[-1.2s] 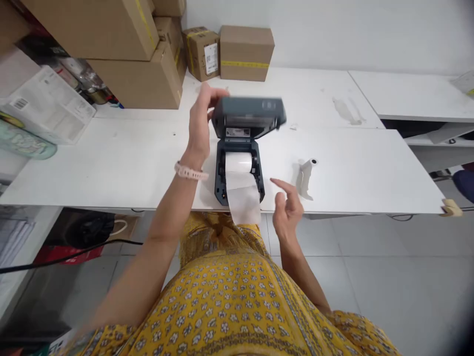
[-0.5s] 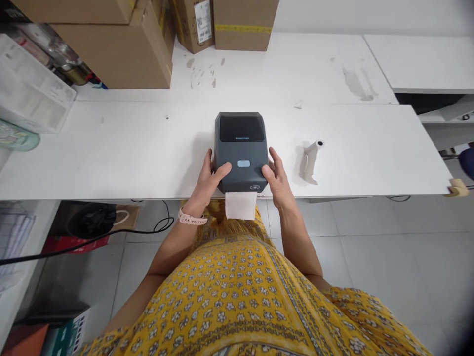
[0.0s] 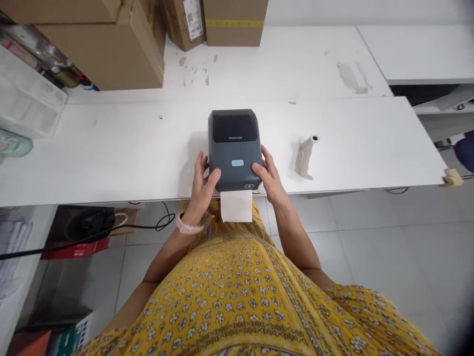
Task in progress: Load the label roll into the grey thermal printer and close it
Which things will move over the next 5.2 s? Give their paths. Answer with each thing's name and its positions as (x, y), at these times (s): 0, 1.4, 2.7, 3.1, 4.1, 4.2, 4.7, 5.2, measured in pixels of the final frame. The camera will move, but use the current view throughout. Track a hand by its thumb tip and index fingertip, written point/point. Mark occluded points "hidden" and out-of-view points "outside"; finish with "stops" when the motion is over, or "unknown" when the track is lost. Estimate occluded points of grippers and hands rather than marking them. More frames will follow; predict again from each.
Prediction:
grey thermal printer: (235, 151) (232, 151) (231, 120) (233, 116) stops
large white label roll: (233, 146) (233, 146) (233, 146) (233, 146) (289, 123) (283, 125) (277, 130) (277, 130)
thin white label roll: (310, 144) (310, 144) (310, 144) (310, 144) (310, 144) (310, 144) (310, 144) (279, 146)
left hand: (218, 173)/(205, 155) (213, 181)/(204, 160) (211, 152)/(207, 144) (213, 154)/(210, 143) stops
right hand: (253, 163)/(259, 144) (241, 185)/(239, 162) (253, 32)/outside (234, 122)/(232, 100) (288, 126)/(286, 94) (282, 129)/(278, 101) (323, 138)/(322, 122) (281, 156)/(264, 140)

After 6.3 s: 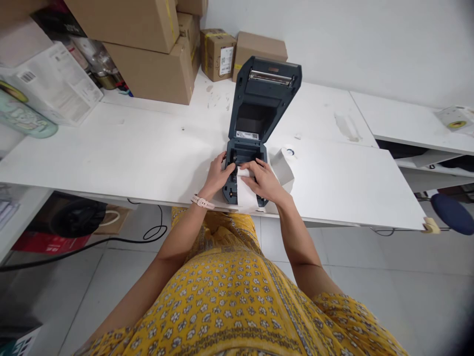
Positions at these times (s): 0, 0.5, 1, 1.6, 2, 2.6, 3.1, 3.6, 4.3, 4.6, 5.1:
grey thermal printer: (250, 140) (252, 139) (252, 138) (253, 137) (253, 138) (257, 139) (255, 168) (249, 169) stops
left hand: (233, 164)/(231, 151) (234, 165)/(231, 151) (235, 165)/(230, 151) (237, 165)/(230, 152) (238, 164)/(229, 151) (250, 215)/(258, 206) (211, 182)/(207, 163) (241, 183)/(232, 168) (253, 221)/(257, 228) (259, 206)/(262, 211) (259, 208)/(258, 212)
right hand: (243, 178)/(240, 171) (239, 191)/(238, 168) (238, 191)/(243, 154) (239, 190)/(240, 161) (244, 204)/(247, 170) (329, 85)/(308, 73) (294, 182)/(276, 161) (268, 188)/(271, 168) stops

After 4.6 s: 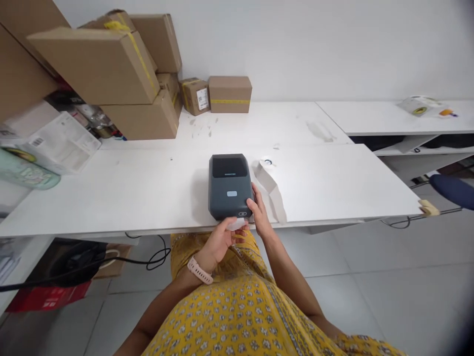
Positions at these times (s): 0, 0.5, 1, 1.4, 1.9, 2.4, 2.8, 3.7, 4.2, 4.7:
grey thermal printer: (230, 187) (231, 184) (229, 183) (231, 175) (228, 159) stops
large white label roll: (265, 168) (265, 168) (265, 168) (265, 168) (265, 168) (265, 168) (265, 168) (265, 168) (264, 165) (247, 165)
thin white label roll: (229, 186) (229, 186) (229, 186) (229, 186) (229, 186) (228, 184) (333, 187) (294, 181) stops
left hand: (241, 217)/(247, 222) (243, 220)/(245, 224) (196, 209)/(203, 209) (200, 187)/(214, 181) (218, 186)/(212, 171) (212, 186)/(209, 166) (212, 184)/(211, 171) (213, 185)/(207, 165) (214, 184)/(207, 169) (213, 185)/(208, 169)
right hand: (248, 199)/(250, 183) (247, 199)/(251, 181) (229, 204)/(230, 199) (263, 190)/(258, 167) (238, 121)/(248, 93) (222, 188)/(212, 179) (339, 191)/(335, 176) (297, 166)/(300, 152) (264, 173)/(262, 154) (243, 174)/(242, 159)

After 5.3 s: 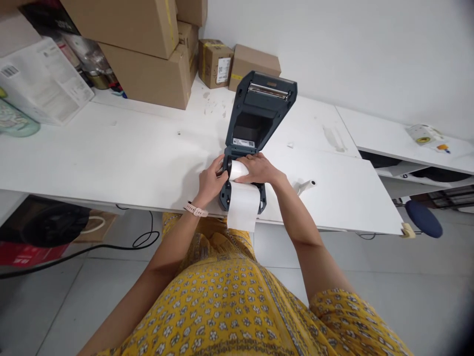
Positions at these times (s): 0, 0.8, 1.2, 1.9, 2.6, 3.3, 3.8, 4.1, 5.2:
grey thermal printer: (247, 146) (249, 146) (250, 145) (251, 147) (251, 172) (245, 176) stops
left hand: (226, 173)/(225, 155) (226, 172)/(227, 158) (226, 172)/(226, 159) (218, 142)/(215, 131) (242, 147)/(245, 142) (236, 190)/(221, 166) (227, 202)/(216, 183) (244, 231)/(243, 228) (236, 207)/(225, 176)
right hand: (235, 181)/(236, 162) (234, 216)/(230, 194) (235, 216)/(233, 197) (260, 202)/(255, 186) (289, 165)/(275, 155) (259, 196)/(272, 176) (261, 196)/(272, 176) (260, 196)/(270, 177) (253, 198)/(251, 187)

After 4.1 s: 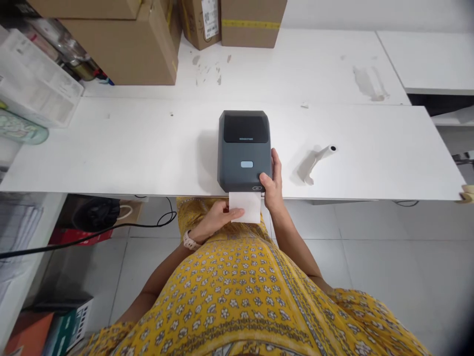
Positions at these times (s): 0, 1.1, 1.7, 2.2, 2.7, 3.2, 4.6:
grey thermal printer: (244, 152) (242, 152) (245, 151) (243, 121) (246, 114) stops
large white label roll: (242, 146) (242, 146) (242, 146) (242, 146) (242, 145) (243, 142) (295, 145)
thin white label roll: (327, 152) (327, 152) (327, 152) (327, 152) (327, 152) (327, 152) (403, 146)
left hand: (244, 211)/(246, 208) (232, 189)/(216, 156) (215, 175)/(215, 150) (220, 147)/(213, 133) (222, 154)/(219, 136) stops
right hand: (260, 173)/(273, 149) (250, 176)/(247, 164) (280, 171)/(278, 144) unknown

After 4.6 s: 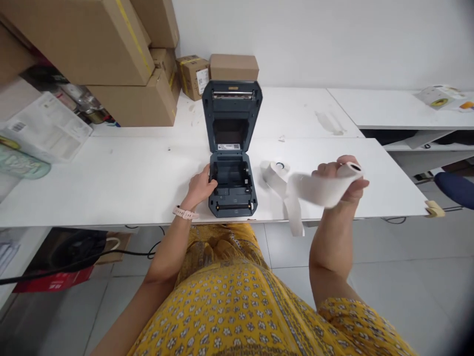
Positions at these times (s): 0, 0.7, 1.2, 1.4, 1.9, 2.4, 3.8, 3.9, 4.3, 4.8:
grey thermal printer: (231, 152) (229, 151) (229, 152) (229, 152) (229, 153) (229, 153) (232, 181) stops
thin white label roll: (348, 174) (226, 185) (226, 185) (225, 185) (229, 185) (232, 185) hidden hidden hidden hidden
left hand: (212, 182)/(212, 166) (214, 181)/(211, 167) (216, 179)/(211, 166) (216, 179)/(211, 166) (234, 196)/(232, 171) (234, 197)/(234, 176) (217, 199)/(208, 183) (220, 197)/(216, 182) (215, 219)/(214, 224) (244, 219)/(245, 233)
right hand: (351, 179)/(324, 161) (225, 186)/(216, 181) (224, 186)/(221, 182) (228, 184)/(221, 183) (232, 181)/(225, 185) (237, 174)/(233, 162) (245, 198)/(254, 179) stops

